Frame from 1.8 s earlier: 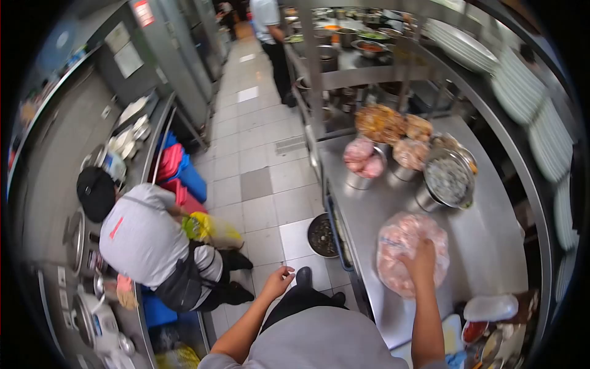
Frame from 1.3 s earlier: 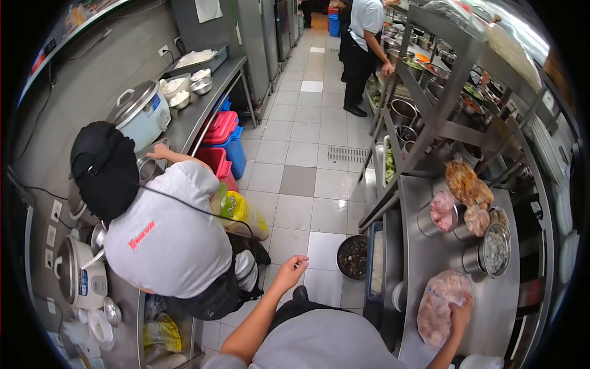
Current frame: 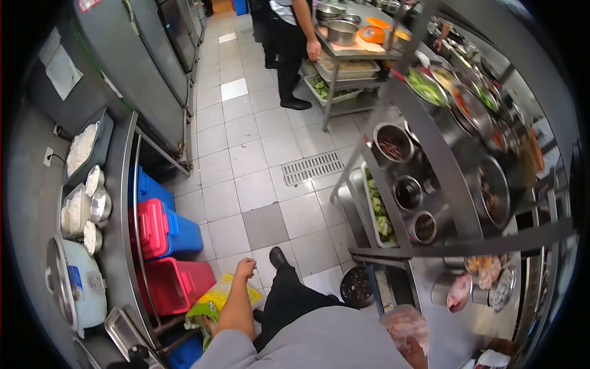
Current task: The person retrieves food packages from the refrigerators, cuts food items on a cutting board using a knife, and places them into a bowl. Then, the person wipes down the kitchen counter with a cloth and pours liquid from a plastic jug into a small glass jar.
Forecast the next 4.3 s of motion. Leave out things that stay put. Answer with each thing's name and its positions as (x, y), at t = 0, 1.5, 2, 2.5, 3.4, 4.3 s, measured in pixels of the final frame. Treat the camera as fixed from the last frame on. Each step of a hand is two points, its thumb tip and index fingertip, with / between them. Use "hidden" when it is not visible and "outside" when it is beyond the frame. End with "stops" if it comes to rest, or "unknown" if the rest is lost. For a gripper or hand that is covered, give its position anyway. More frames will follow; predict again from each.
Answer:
knotted plastic bag of raw chicken pieces: (406, 330) (269, 85) hidden hidden hidden hidden
grey freezer door: (157, 42) (157, 42) (157, 42) (157, 42) (84, 37) outside
left hand: (256, 259)/(254, 259) (171, 113)/(172, 115) (164, 28)/(164, 29) (161, 5)/(159, 4) (169, 5)/(162, 7) outside
right hand: (401, 348)/(406, 337) (267, 87)/(276, 82) unknown

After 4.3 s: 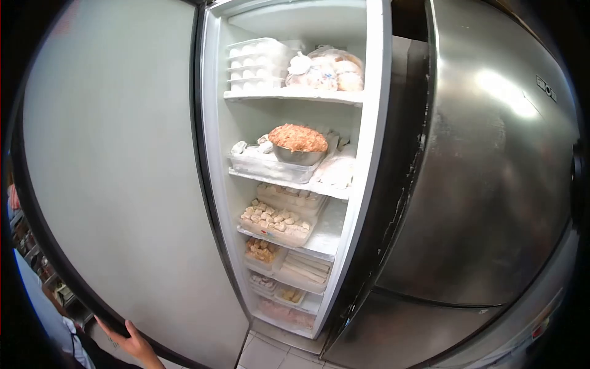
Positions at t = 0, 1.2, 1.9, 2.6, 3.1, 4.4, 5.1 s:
knotted plastic bag of raw chicken pieces: hidden hidden hidden (310, 366) (285, 356) (273, 349) (273, 349)
grey freezer door: (124, 175) (145, 259) (139, 251) (200, 309) stops
small square pack of red sliced pork: (277, 311) (277, 311) (277, 311) (277, 311) (277, 311) (273, 304) (275, 332)
left hand: (122, 319)/(97, 314) (88, 277)/(82, 274) (97, 284)/(87, 281) outside outside/(264, 368) (279, 302)/(280, 301) (281, 344)/(282, 345)

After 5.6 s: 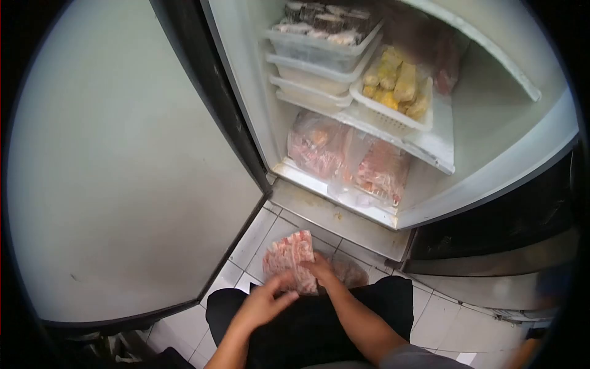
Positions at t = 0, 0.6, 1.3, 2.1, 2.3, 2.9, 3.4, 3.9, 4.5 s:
small square pack of red sliced pork: (289, 260) (272, 252) (266, 254) (266, 254) (266, 254) hidden hidden hidden hidden
large flat pack of pink sliced pork: (379, 170) (379, 170) (381, 165) (377, 164) (375, 173) (270, 258) (273, 255) stops
left hand: (295, 296)/(291, 277) (270, 283)/(268, 267) (270, 267)/(269, 255) (257, 267)/(258, 257) (243, 258)/(246, 253) (220, 257)/(226, 255) (230, 262)/(234, 259) (242, 256)/(246, 252) (238, 257)/(242, 253)
right hand: (300, 261)/(302, 254) (294, 254)/(293, 251) (388, 168)/(372, 171) (382, 166)/(378, 160) (374, 189)/(371, 181) (286, 269)/(287, 262) (287, 264)/(290, 249) (321, 171)/(323, 141) (321, 181)/(331, 162)

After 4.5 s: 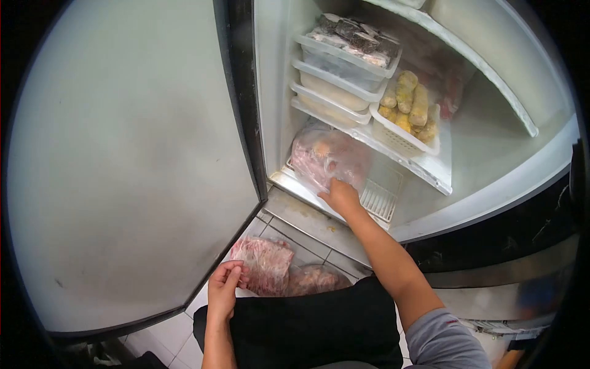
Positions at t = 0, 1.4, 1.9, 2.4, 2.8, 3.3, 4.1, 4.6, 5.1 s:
knotted plastic bag of raw chicken pieces: (317, 280) (328, 287) (326, 292) (340, 285) (389, 186) (380, 182) (372, 174) stops
large flat pack of pink sliced pork: (263, 265) (263, 265) (263, 265) (263, 265) (263, 265) (263, 265) (266, 266) (266, 270) (279, 268)
left hand: (238, 266)/(242, 262) (309, 273)/(302, 270) (310, 278)/(297, 274) (293, 282)/(310, 278) (351, 177)/(351, 172) (374, 172)/(362, 153) (245, 264)/(232, 259) (259, 276)/(245, 276) (256, 267)/(255, 271)
right hand: (321, 193)/(332, 175) (333, 269)/(335, 266) (319, 299)/(323, 294) (349, 285)/(354, 282) (388, 226)/(393, 209) (377, 190)/(390, 168) (289, 284)/(298, 266) (283, 280)/(295, 266) (292, 268)/(299, 270)

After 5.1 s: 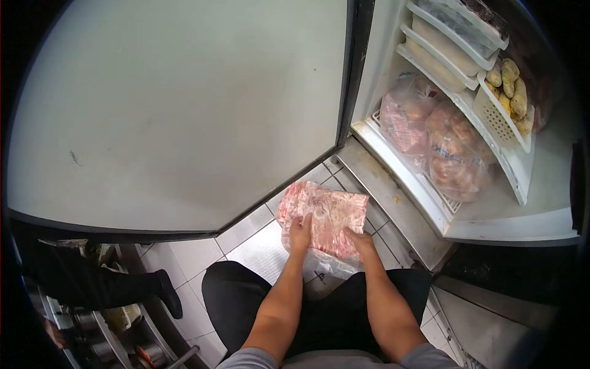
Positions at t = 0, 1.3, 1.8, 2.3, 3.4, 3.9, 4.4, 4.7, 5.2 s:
large flat pack of pink sliced pork: (332, 222) (342, 221) (450, 190) (468, 158) (435, 196) (454, 181) (471, 154) stops
clear bag of pale pork belly strips: hidden hidden (328, 212) (350, 241) (364, 263) (364, 263) (364, 263) (348, 253) (366, 255)
left hand: (309, 213)/(305, 218) (299, 213)/(302, 214) (295, 203)/(314, 195) (319, 222)/(323, 224) (403, 201)/(402, 195) (424, 168)/(418, 161) (323, 208)/(320, 206) (328, 242)/(316, 237) (354, 252)/(352, 244)
right hand: (344, 226)/(350, 231) (358, 236)/(364, 228) (462, 214)/(455, 211) (484, 171)/(471, 166) (455, 210)/(454, 197) (478, 198)/(468, 182) (482, 167)/(467, 171) (476, 177)/(466, 180) (416, 223)/(413, 225)

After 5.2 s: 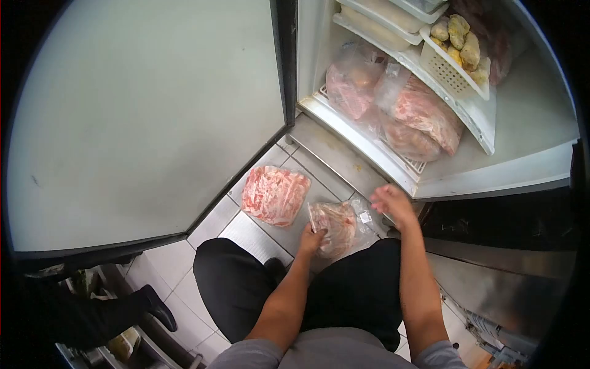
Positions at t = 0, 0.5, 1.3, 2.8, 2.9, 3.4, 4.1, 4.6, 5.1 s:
large flat pack of pink sliced pork: (426, 112) (426, 112) (445, 134) hidden hidden (399, 123) (409, 115) (416, 109) (417, 110)
clear bag of pale pork belly strips: (336, 228) (347, 187) (401, 84) (512, 166) (531, 146) (508, 107) (500, 94) (496, 87) (496, 87)
left hand: (325, 228)/(322, 221) (305, 181)/(310, 166) (381, 112)/(392, 78) (445, 123)/(442, 89) (490, 94)/(479, 74) (521, 75)/(512, 59) (512, 99)/(511, 92) (275, 199)/(267, 199) (271, 195)/(246, 190)
right hand: (380, 188)/(378, 191) (365, 200)/(363, 178) (427, 81)/(435, 79) (416, 126)/(428, 116) (417, 125)/(427, 116) (414, 119)/(421, 112) (417, 114)/(432, 105) (409, 122)/(432, 96) (408, 123)/(432, 95)

